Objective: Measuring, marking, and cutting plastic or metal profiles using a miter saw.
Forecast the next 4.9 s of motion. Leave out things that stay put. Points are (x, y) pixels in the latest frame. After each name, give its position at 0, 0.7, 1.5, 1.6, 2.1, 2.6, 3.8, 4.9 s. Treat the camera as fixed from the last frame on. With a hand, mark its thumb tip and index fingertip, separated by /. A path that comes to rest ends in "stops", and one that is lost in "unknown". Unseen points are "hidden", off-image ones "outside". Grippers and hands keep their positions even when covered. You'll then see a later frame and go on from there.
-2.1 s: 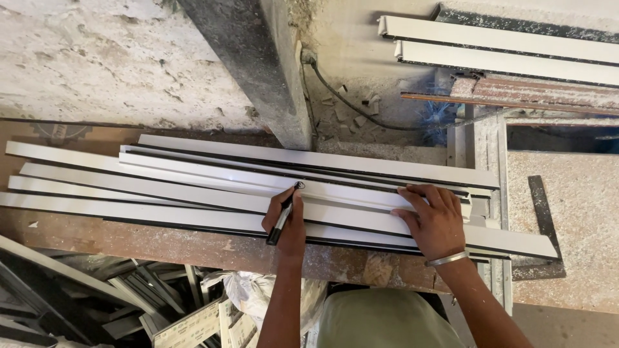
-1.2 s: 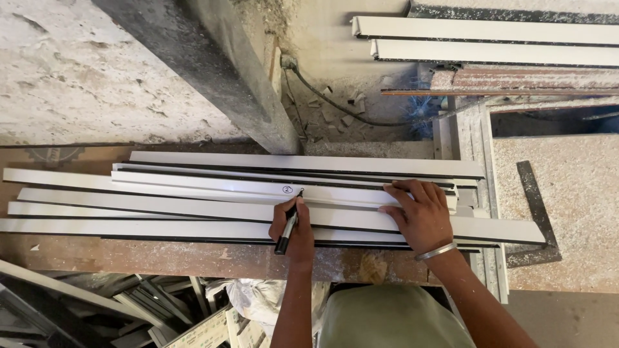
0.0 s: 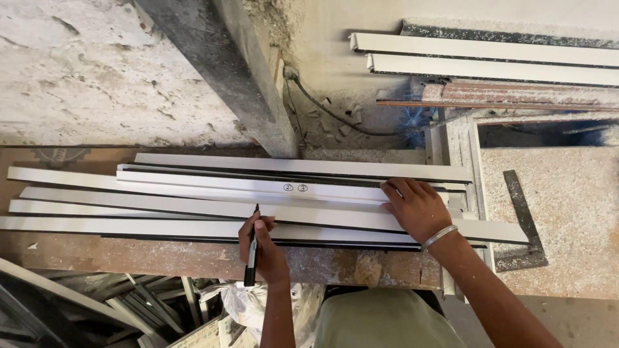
black marker pen: (252, 247) (254, 263) (278, 264) (282, 259) (276, 250) (275, 247) (277, 243) (292, 242)
left hand: (257, 222)/(258, 215) (258, 237)/(258, 230) (285, 236)/(283, 231) (292, 232)/(286, 227) (290, 224)/(289, 225) (289, 222)/(287, 220) (292, 219)/(288, 217) (308, 220)/(304, 217)
right hand: (384, 206)/(386, 185) (385, 224)/(389, 200) (410, 235)/(409, 228) (409, 235)/(410, 224) (415, 225)/(405, 207) (404, 233)/(407, 211) stops

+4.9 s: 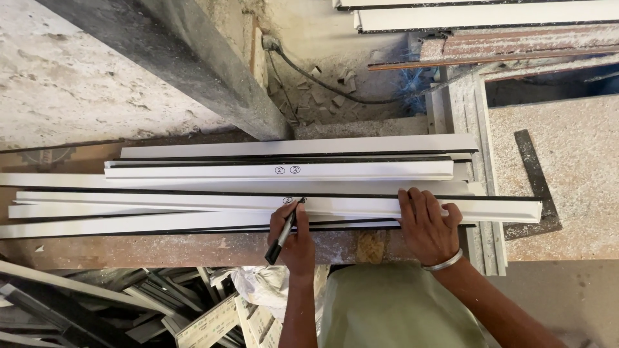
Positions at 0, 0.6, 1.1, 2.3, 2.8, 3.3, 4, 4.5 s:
black marker pen: (284, 233) (237, 261) (224, 294) (263, 277) (264, 267) (262, 267) (272, 266) (273, 261)
long white profile: (277, 204) (280, 207) (271, 261) (281, 258) stops
long white profile: (227, 219) (227, 219) (227, 219) (230, 236) (233, 234) stops
left hand: (299, 209)/(295, 206) (234, 232)/(229, 225) (223, 272)/(206, 276) (275, 249)/(270, 246) (273, 241)/(270, 238) (274, 240)/(268, 234) (283, 240)/(279, 237) (285, 238)/(282, 235)
right hand: (402, 214)/(406, 191) (408, 226)/(412, 201) (435, 263)/(438, 240) (399, 221)/(393, 214) (397, 220)/(386, 204) (393, 227)/(385, 205) (396, 220)/(385, 204) (394, 217)/(386, 204)

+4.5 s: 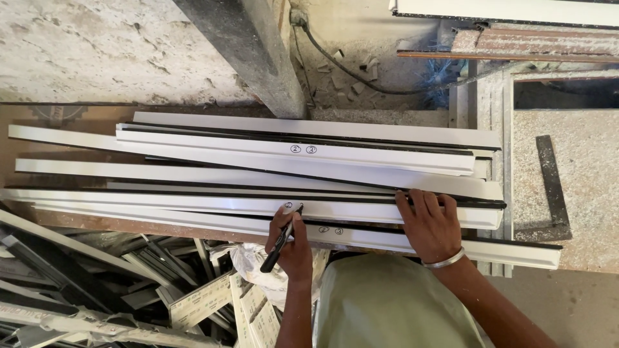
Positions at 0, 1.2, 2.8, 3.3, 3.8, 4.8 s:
black marker pen: (281, 240) (244, 258) (265, 264) hidden hidden (283, 236)
long white profile: (250, 205) (249, 231) stops
short white profile: (269, 192) (269, 192) (256, 210) (368, 210) (348, 207) (284, 201)
left hand: (295, 217)/(292, 215) (244, 241)/(231, 230) (261, 242)/(257, 233) unknown
right hand: (409, 208)/(402, 193) (393, 264)/(401, 235) (403, 225)/(394, 203) (403, 221)/(403, 208) (399, 213)/(401, 198) (398, 222)/(402, 199)

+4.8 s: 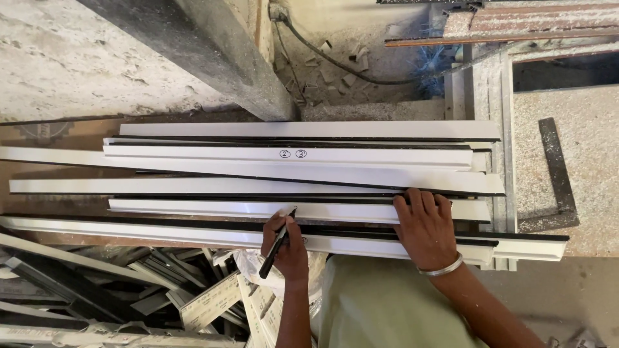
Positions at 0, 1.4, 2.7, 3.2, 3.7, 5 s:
black marker pen: (278, 245) (294, 243) (275, 265) (296, 255) (297, 254) (276, 236)
short white profile: (276, 210) (282, 211) (241, 250) (271, 231) (287, 226) (287, 226)
short white profile: (471, 210) (471, 210) (471, 210) (471, 210) (297, 201) (309, 213)
left hand: (290, 218)/(286, 217) (305, 218)/(302, 217) (277, 246)/(264, 233) (304, 234)/(293, 223) (305, 232)/(295, 222) (295, 217)/(291, 213)
right hand: (396, 223)/(399, 200) (396, 224)/(399, 199) (402, 249)/(412, 220) (404, 247)/(413, 227) (456, 219)/(488, 204) (492, 219)/(478, 203)

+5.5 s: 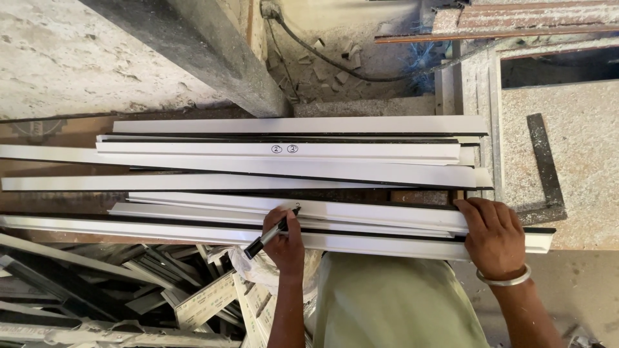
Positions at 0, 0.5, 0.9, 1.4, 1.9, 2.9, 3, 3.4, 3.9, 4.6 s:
black marker pen: (271, 233) (274, 233) (284, 238) (286, 236) (287, 234) (262, 235) (261, 237) (246, 252) (239, 250) (267, 237)
short white profile: (300, 210) (301, 209) (301, 208) (301, 207) (301, 207) (200, 202) stops
long white profile: (237, 166) (237, 166) (237, 166) (237, 166) (237, 166) (233, 164) (227, 164) (218, 181) (217, 194) (231, 194)
left hand: (289, 215)/(286, 212) (291, 212)/(287, 208) (301, 217)/(299, 213) (304, 216)/(302, 214) (305, 214)/(300, 209) (279, 213)/(276, 210) (277, 215)/(274, 211) (260, 228)/(256, 224) (252, 226)/(248, 222) (282, 213)/(280, 213)
right hand: (478, 216)/(463, 199) (479, 217)/(463, 199) (477, 219)/(462, 199) (478, 218)/(461, 200) (478, 220)/(462, 199) (433, 191)/(463, 163) (440, 195)/(464, 166) (437, 219)/(455, 198) (456, 215)/(448, 199) (450, 218)/(439, 205)

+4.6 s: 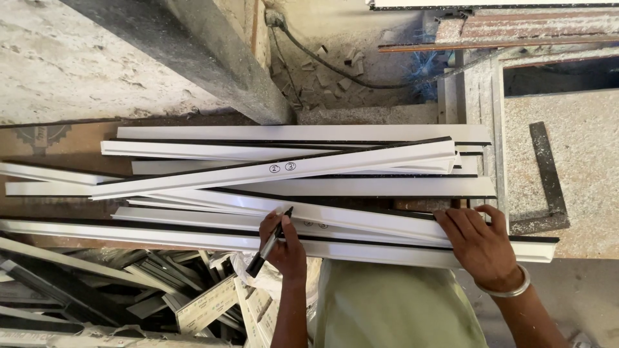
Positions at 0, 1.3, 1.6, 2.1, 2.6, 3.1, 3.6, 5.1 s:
black marker pen: (270, 243) (286, 243) (285, 243) (275, 248) (270, 247) (284, 248) (264, 254) (259, 251)
short white profile: (274, 171) (274, 171) (274, 171) (274, 171) (274, 171) (274, 171) (274, 188) (270, 210)
long white profile: (234, 200) (236, 201) (236, 200) (236, 203) (239, 218) (243, 230) (237, 235) (237, 235)
long white profile: (280, 189) (280, 189) (280, 189) (280, 189) (280, 189) (280, 189) (280, 189) (235, 204)
left hand: (285, 219)/(283, 219) (303, 220)/(302, 220) (303, 220)/(302, 222) (293, 223)/(288, 219) (277, 221)/(274, 212) (295, 222)/(289, 214) (274, 232)/(269, 220) (272, 228)/(268, 218)
right hand: (452, 225)/(441, 211) (455, 226)/(441, 210) (453, 225)/(442, 209) (454, 227)/(441, 210) (469, 247)/(453, 220) (455, 263)/(456, 222) (406, 169)/(394, 146) (476, 209)/(482, 187)

